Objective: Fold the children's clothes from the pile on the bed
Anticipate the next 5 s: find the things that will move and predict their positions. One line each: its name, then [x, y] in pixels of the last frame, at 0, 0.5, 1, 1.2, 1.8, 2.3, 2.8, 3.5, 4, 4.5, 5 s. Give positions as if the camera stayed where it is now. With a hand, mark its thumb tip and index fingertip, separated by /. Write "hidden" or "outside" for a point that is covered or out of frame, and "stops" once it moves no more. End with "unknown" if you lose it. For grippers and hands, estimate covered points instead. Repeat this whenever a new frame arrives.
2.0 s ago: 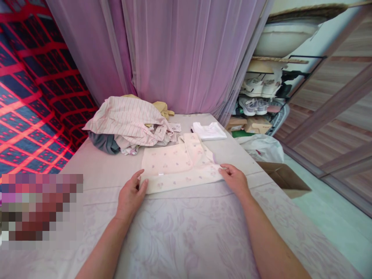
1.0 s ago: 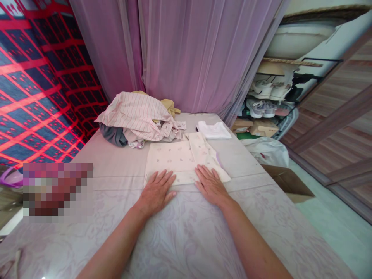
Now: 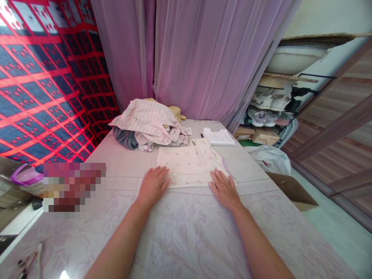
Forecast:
left hand: [169, 181]/[170, 173] [161, 178]/[160, 178] [159, 189]/[159, 186] [160, 188]/[158, 188] [160, 180]/[159, 185] [157, 179]/[156, 174] [184, 196]/[182, 180] [165, 179]/[164, 176] [180, 190]/[181, 180] [165, 176]/[165, 173] [170, 181]/[167, 177]

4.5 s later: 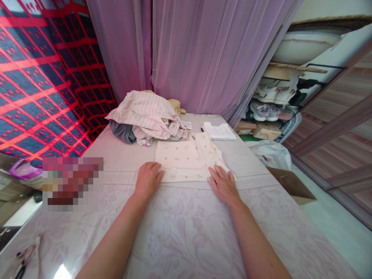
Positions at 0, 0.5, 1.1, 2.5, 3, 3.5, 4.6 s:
left hand: [163, 171]/[164, 168] [168, 176]/[165, 171] [162, 172]/[160, 160] [181, 190]/[180, 175] [206, 147]/[210, 148] [205, 142]/[207, 145] [171, 172]/[176, 171]

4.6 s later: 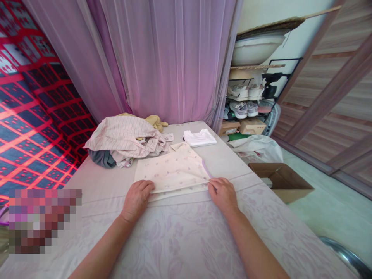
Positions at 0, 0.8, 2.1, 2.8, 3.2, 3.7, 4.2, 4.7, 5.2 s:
cream patterned children's shirt: [173, 172] [170, 173] [168, 173] [169, 175] [168, 175] [169, 176] [171, 175] [173, 182] [172, 186]
left hand: [149, 193]/[155, 190] [148, 197]/[154, 194] [158, 206]/[162, 189] [151, 194]/[156, 189] [148, 193]/[153, 189] [138, 188]/[140, 181] [137, 191]/[133, 195] [133, 203]/[132, 195] [137, 173]/[142, 167]
right hand: [210, 184]/[207, 186] [205, 187]/[202, 188] [174, 190]/[172, 177] [177, 187]/[176, 179] [186, 183]/[184, 180] [190, 182]/[186, 180] [208, 182]/[214, 184] [213, 189]/[217, 194] [190, 152]/[190, 147]

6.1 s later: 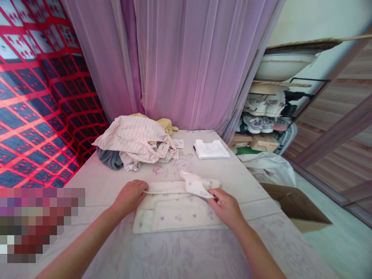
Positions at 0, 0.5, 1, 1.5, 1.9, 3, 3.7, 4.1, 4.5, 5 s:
left hand: [143, 193]/[146, 193] [146, 193]/[146, 195] [157, 199]/[161, 187] [183, 214]/[195, 197] [188, 198]/[191, 195] [167, 217]/[171, 213] [175, 240]/[181, 235] [170, 238]/[178, 234] [171, 246]/[182, 234] [185, 214]/[184, 212]
right hand: [211, 197]/[206, 195] [225, 188]/[218, 185] [209, 184]/[205, 183] [214, 217]/[201, 216] [218, 210]/[209, 191] [219, 206]/[208, 196] [220, 206]/[211, 198] [218, 204]/[212, 202] [225, 203]/[217, 201] [195, 231]/[199, 227]

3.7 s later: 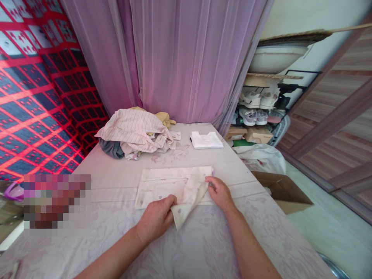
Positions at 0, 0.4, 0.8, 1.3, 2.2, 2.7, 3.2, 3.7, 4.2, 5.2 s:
left hand: [171, 212]/[176, 209] [166, 212]/[174, 209] [167, 217]/[177, 209] [179, 191]/[178, 190] [191, 158]/[191, 154] [194, 155]/[192, 154] [191, 164]/[188, 163] [196, 160]/[193, 163] [169, 158]/[167, 162] [186, 148]/[188, 144]
right hand: [212, 188]/[204, 182] [210, 186]/[204, 185] [216, 186]/[209, 184] [186, 204]/[190, 201] [200, 147]/[197, 147] [204, 149]/[203, 147] [204, 158]/[203, 152] [203, 157]/[198, 147] [205, 174]/[204, 177] [187, 181]/[187, 176]

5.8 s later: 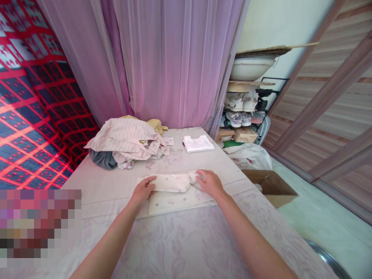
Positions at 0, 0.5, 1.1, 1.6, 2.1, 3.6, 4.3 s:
left hand: [157, 185]/[157, 177] [155, 189]/[157, 179] [184, 189]/[188, 184] [185, 192]/[187, 187] [173, 191]/[167, 177] [172, 185]/[168, 175] [176, 189]/[171, 176]
right hand: [197, 178]/[195, 176] [197, 172]/[195, 169] [200, 178]/[192, 176] [203, 174]/[196, 173] [186, 182]/[184, 174] [198, 176]/[196, 176] [198, 172]/[196, 175]

